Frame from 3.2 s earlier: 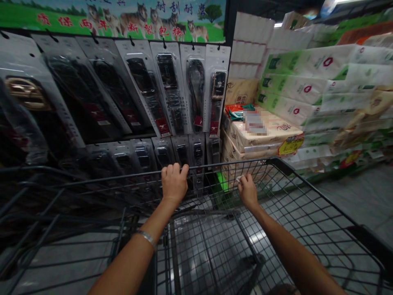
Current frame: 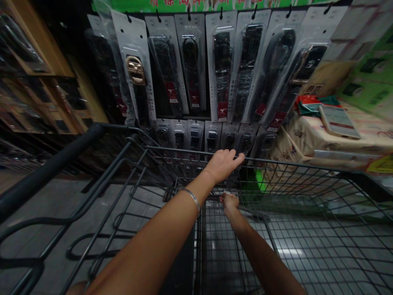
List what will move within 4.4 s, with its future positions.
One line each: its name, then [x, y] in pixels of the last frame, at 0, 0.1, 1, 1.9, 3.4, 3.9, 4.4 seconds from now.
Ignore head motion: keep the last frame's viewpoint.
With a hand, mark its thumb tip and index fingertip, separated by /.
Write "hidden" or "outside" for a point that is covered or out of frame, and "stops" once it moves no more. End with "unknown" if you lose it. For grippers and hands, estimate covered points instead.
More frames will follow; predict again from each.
small white wipe: [225, 194] [217, 195] hidden [208, 201] [200, 191] [202, 192] [204, 194]
left hand: [234, 164]/[241, 156] [234, 164]/[241, 156] [234, 163]/[242, 156] [210, 164]/[214, 153] [175, 152]/[172, 153] [177, 154]/[174, 152] [177, 153]/[175, 151]

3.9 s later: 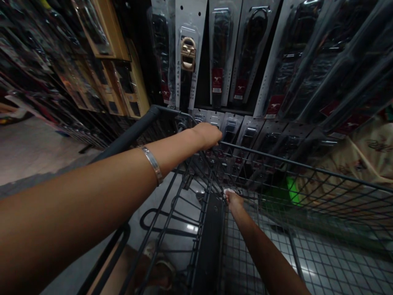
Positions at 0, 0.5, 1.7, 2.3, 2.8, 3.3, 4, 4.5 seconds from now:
small white wipe: [228, 189] [229, 190] [243, 209] [246, 211] [248, 212] [236, 208] [227, 213] [224, 207]
left hand: [217, 146]/[212, 143] [217, 146]/[213, 143] [216, 146]/[211, 143] [269, 218]/[266, 210] [216, 260]/[220, 242] [212, 247]/[214, 238] [206, 250]/[208, 246] [207, 249]/[207, 247]

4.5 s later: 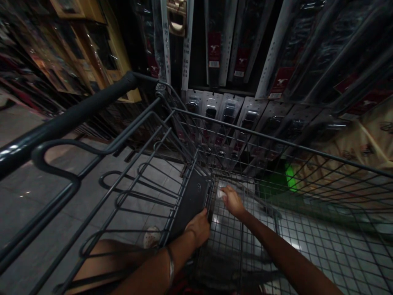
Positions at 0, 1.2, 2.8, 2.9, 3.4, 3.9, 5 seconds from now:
small white wipe: [221, 194] [216, 184] [238, 187] [237, 190] [235, 204] [241, 193] [240, 200]
right hand: [225, 198]/[218, 194] [219, 186]/[215, 184] [241, 191]/[237, 190] [241, 193]/[236, 191] [237, 205]/[233, 204] [245, 198]/[239, 193] [243, 206]/[238, 202]

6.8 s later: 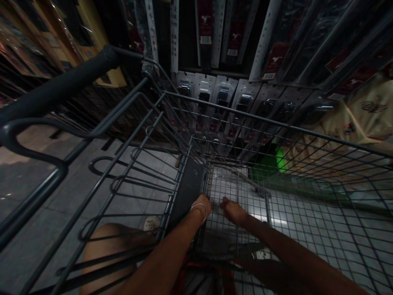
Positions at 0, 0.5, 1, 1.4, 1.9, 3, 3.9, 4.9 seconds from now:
small white wipe: [221, 206] [226, 205] [227, 196] [227, 207] [228, 213] [178, 192] [192, 208] [179, 226]
right hand: [228, 211]/[222, 211] [232, 208]/[225, 208] [232, 202]/[225, 202] [235, 212]/[226, 213] [235, 215]/[227, 214] [173, 199]/[177, 187] [191, 207]/[198, 199] [176, 225]/[183, 220]

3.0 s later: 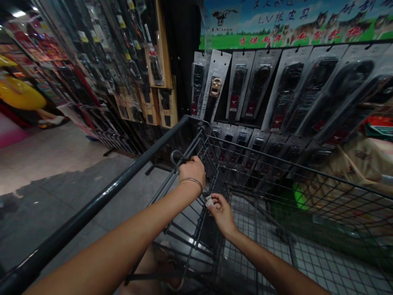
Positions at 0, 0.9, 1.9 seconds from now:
small white wipe: [210, 202] [218, 219] [209, 231]
right hand: [207, 206]/[209, 198] [218, 217]/[223, 213] [207, 230]/[211, 228]

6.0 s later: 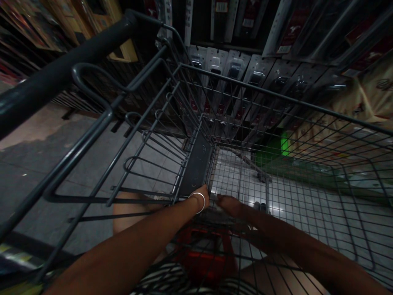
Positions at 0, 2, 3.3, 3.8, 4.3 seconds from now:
small white wipe: [216, 199] [212, 192] [227, 183] [227, 190] [226, 197]
right hand: [223, 205]/[219, 205] [215, 196]/[209, 196] [235, 187]/[228, 187] unknown

